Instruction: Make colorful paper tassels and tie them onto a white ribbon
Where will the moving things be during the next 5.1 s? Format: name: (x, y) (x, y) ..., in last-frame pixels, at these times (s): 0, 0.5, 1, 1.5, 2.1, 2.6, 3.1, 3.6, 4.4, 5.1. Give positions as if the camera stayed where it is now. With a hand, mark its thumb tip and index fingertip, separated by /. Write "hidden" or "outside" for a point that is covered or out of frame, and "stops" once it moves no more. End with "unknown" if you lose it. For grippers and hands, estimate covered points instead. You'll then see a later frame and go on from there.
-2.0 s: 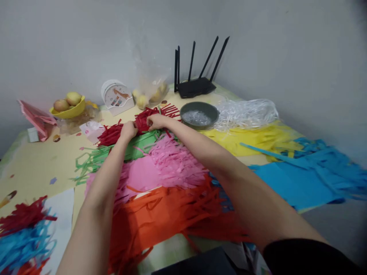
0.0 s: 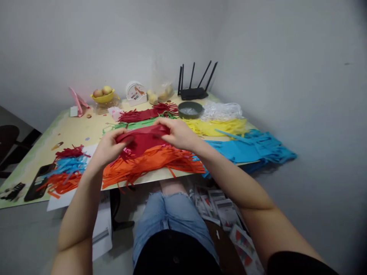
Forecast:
dark red fringed paper sheet: (143, 138) (154, 140) (156, 139) (152, 136) (154, 135) (156, 135) (152, 134) (155, 136) (154, 137) (158, 141)
left hand: (133, 139)/(132, 141) (131, 146)/(137, 140) (142, 141)/(138, 140) (143, 136)/(138, 139) (140, 139)/(138, 144) (146, 138)/(139, 139) (139, 138)/(138, 139) (147, 141)/(144, 138) (145, 142)/(144, 140) (151, 143)/(151, 148)
right hand: (160, 136)/(153, 132) (184, 139)/(167, 136) (171, 142)/(161, 129) (165, 133)/(165, 132) (173, 131)/(171, 139) (168, 135)/(169, 135) (168, 134)/(162, 135) (166, 134)/(164, 130) (167, 137)/(165, 137) (165, 144)/(156, 138)

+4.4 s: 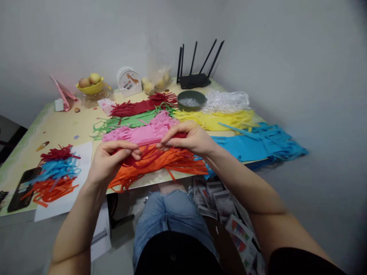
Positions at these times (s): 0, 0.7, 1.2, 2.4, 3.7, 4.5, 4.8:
dark red fringed paper sheet: (148, 144) (154, 146) (146, 144) (143, 124) (132, 144) (130, 154) (129, 156)
small clear plastic ring: hidden hidden hidden hidden (141, 134) (135, 142) (133, 142)
left hand: (136, 151)/(135, 148) (144, 150)/(145, 154) (140, 144)/(144, 142) (123, 125)/(122, 128) (137, 137)/(140, 138) (138, 143)/(131, 143) (135, 146)/(133, 146)
right hand: (164, 145)/(162, 144) (162, 152)/(151, 143) (145, 145)/(145, 147) unknown

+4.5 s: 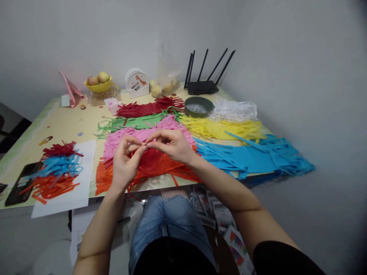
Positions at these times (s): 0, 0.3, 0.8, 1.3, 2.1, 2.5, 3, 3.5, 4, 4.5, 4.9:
dark red fringed paper sheet: (148, 159) (143, 161) (119, 161) (52, 136) (66, 147) stops
pink fringed paper sheet: (144, 134) (144, 134) (144, 134) (144, 134) (150, 134) (133, 128) (32, 121) (139, 145) (154, 140) (156, 139) (156, 134)
small clear plastic ring: (145, 144) (142, 145) (132, 149) hidden hidden hidden hidden hidden hidden hidden hidden
left hand: (148, 146)/(140, 145) (144, 148)/(141, 148) (131, 149)/(128, 149) (72, 142)/(73, 144) (139, 130)/(139, 129) (106, 128)/(108, 129) (18, 110)/(25, 103) (132, 137)/(133, 137) (137, 141)/(144, 134) (141, 145)/(146, 144) (134, 139)/(137, 137)
right hand: (145, 145)/(146, 145) (140, 144)/(142, 151) (133, 136)/(140, 143) (152, 144)/(150, 144) (147, 146)/(144, 138) unknown

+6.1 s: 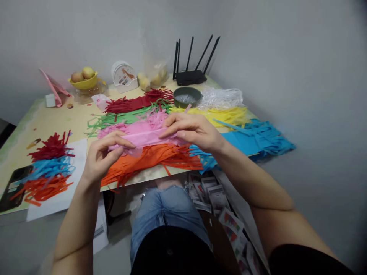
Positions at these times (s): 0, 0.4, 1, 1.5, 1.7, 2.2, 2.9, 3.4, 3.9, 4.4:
pink fringed paper sheet: (144, 137) (146, 138) (146, 139) (148, 141) (148, 142) (146, 144) (150, 144) (141, 143) (147, 141) (164, 163)
left hand: (127, 147)/(132, 149) (135, 144)/(134, 141) (132, 146)/(134, 142) (138, 147)/(134, 143) (140, 147)/(139, 149) (134, 151)/(136, 151) (143, 146)/(144, 149) (136, 140)/(141, 136) (137, 137)/(142, 137) (152, 148)/(153, 153)
right hand: (170, 135)/(160, 141) (162, 136)/(158, 135) (165, 136)/(155, 136) (162, 138)/(153, 133) (161, 140)/(162, 140) (162, 146)/(156, 146) (160, 148)/(149, 144) (143, 142)/(140, 144) (144, 138)/(142, 135) (154, 144)/(152, 144)

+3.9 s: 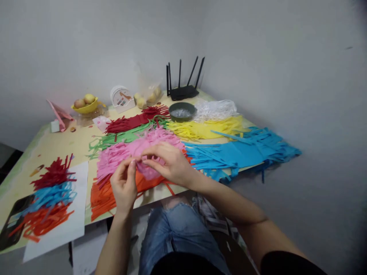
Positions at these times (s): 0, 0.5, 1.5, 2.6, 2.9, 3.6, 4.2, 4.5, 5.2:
pink fringed paper sheet: (146, 166) (167, 183) (154, 161) (137, 180) (137, 186) (138, 194) (133, 189) (131, 194) (52, 174)
small clear plastic ring: hidden hidden hidden (138, 158) (135, 161) (134, 171) (133, 171) (129, 176) hidden
left hand: (136, 162)/(141, 161) (152, 171)/(153, 175) (144, 152)/(143, 166) (136, 162)/(137, 163) (134, 166)/(134, 164) (135, 174)/(133, 173) (136, 174)/(135, 174) (133, 176)/(128, 183) (67, 166)/(64, 172)
right hand: (143, 164)/(140, 160) (153, 168)/(151, 168) (178, 116)/(180, 113) (138, 160)/(140, 159) (135, 163)/(136, 162) (133, 172)/(137, 174) (136, 167)/(139, 170) (136, 159)/(140, 163) (148, 154)/(147, 154)

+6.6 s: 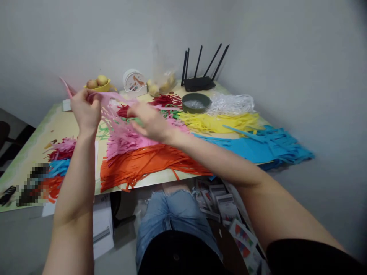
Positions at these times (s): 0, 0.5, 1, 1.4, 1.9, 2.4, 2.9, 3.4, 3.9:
pink fringed paper sheet: (112, 105) (74, 117) (149, 143) (162, 138) (169, 145) (173, 145) (173, 146) (169, 143) (174, 145)
left hand: (100, 98)/(99, 99) (64, 110)/(60, 103) (126, 133)/(121, 138) (132, 143)/(128, 121) (137, 144)/(143, 125) (135, 149)/(141, 150) (157, 149)/(147, 154) (141, 144)/(142, 141) (136, 149)/(144, 150)
right hand: (131, 119)/(125, 115) (146, 122)/(144, 120) (159, 125)/(151, 122) (183, 124)/(177, 126) (186, 133)/(171, 125) (190, 137)/(177, 142) (183, 142)/(173, 144) (174, 138)/(168, 138) (179, 137)/(175, 142)

